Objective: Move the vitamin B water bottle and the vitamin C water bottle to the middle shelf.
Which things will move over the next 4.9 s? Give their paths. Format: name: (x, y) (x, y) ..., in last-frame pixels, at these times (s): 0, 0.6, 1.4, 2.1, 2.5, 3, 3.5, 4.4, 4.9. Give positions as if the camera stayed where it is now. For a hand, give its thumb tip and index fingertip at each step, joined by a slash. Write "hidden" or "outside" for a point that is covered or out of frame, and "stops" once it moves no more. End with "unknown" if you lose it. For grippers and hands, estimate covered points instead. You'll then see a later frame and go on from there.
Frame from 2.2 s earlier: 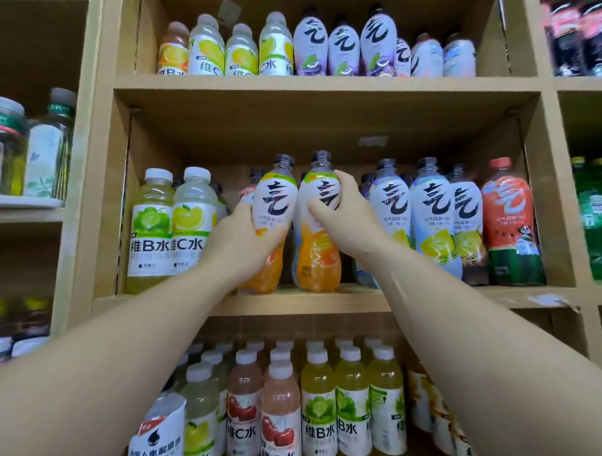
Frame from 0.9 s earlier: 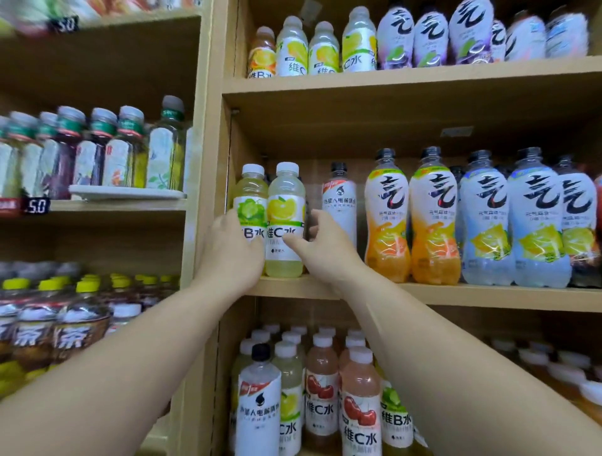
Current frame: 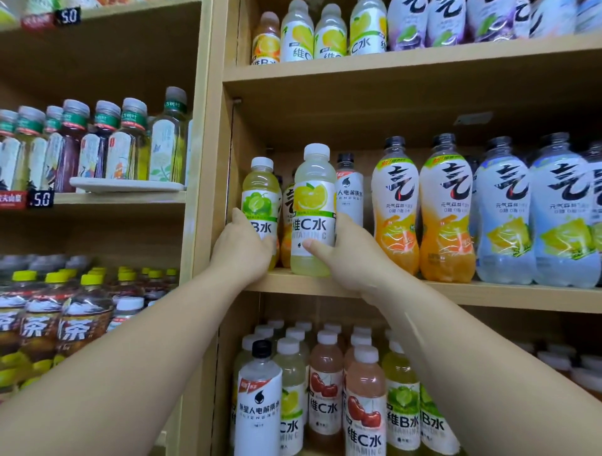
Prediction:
lime vitamin B water bottle: (261, 212) (260, 206) (341, 372) (405, 419) (399, 413) (405, 414) (416, 409) stops
lemon vitamin C water bottle: (314, 211) (313, 209) (493, 325) outside outside outside outside (257, 428) (240, 411)
white electrolyte water bottle with black cap: (259, 406) (259, 406) (259, 406) (259, 406) (259, 406) (259, 406) (257, 412) outside outside
left hand: (270, 233)/(244, 221) (277, 228)/(249, 222) (370, 449)/(339, 382) outside/(395, 425) outside/(397, 436) outside outside/(221, 426) outside outside
right hand: (302, 237)/(321, 227) (296, 239)/(317, 227) (482, 416)/(489, 349) outside outside outside outside outside/(271, 443) outside/(253, 425)

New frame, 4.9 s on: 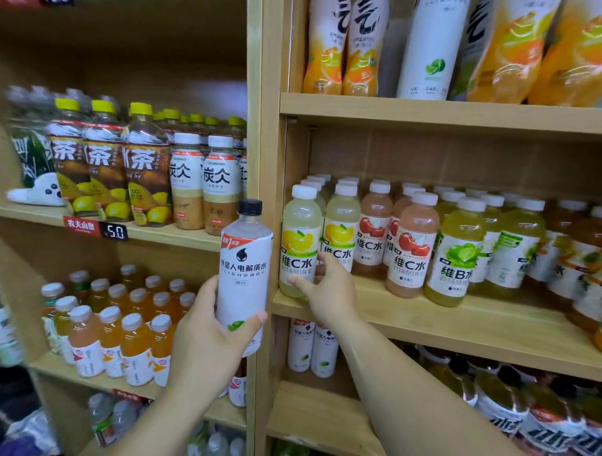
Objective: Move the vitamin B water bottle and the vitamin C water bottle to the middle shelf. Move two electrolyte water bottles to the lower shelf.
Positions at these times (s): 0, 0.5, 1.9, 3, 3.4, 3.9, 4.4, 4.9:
white electrolyte water bottle with black cap: (244, 278) (271, 352) (296, 349) (305, 363) stops
white electrolyte water bottle with black cap: (433, 42) (433, 42) (433, 42) (433, 42) (433, 42) (435, 35) (368, 10) (346, 14)
left hand: (263, 313)/(232, 274) (287, 402)/(265, 348) (293, 409)/(283, 369) (420, 134)/(414, 104) (453, 55)/(429, 7) (454, 60)/(421, 43) (387, 35)/(361, 11) (363, 42)/outside
right hand: (289, 276)/(311, 253) (306, 362)/(308, 346) (287, 361)/(308, 346) (483, 90)/(487, 97) (515, 55)/outside (501, 75)/(547, 35) (467, 46)/(489, 10) (398, 33)/(453, 17)

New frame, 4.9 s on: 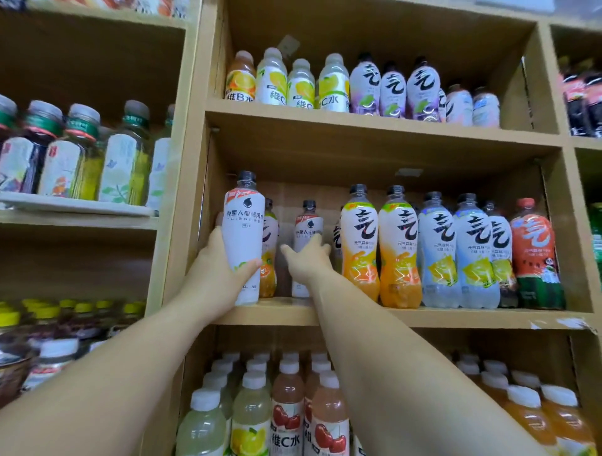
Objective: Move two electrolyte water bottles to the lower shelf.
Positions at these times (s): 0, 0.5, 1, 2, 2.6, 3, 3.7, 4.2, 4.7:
white electrolyte water bottle with black cap: (243, 239) (243, 239) (241, 238) outside outside outside outside outside outside
white electrolyte water bottle with black cap: (307, 240) (307, 248) (295, 241) outside outside outside outside outside outside
left hand: (258, 259)/(229, 224) (258, 258)/(227, 226) (255, 255)/(217, 221) outside outside outside outside outside outside
right hand: (285, 244)/(321, 233) (297, 249)/(315, 247) (283, 245)/(307, 233) outside outside outside outside outside outside

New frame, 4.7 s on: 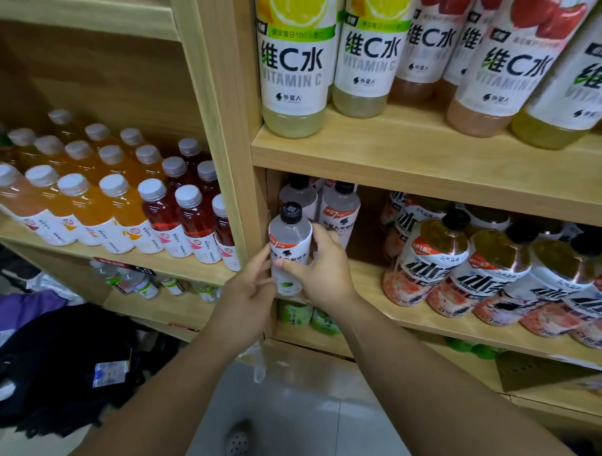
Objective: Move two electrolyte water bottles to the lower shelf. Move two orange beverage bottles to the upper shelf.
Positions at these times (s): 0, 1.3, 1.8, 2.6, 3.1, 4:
white electrolyte water bottle with black cap: (290, 250) (292, 245) (401, 345) hidden hidden hidden
left hand: (267, 282)/(270, 241) (285, 241)/(291, 266) (458, 145)/(435, 105) unknown
right hand: (274, 262)/(297, 224) (336, 239)/(358, 225) outside unknown

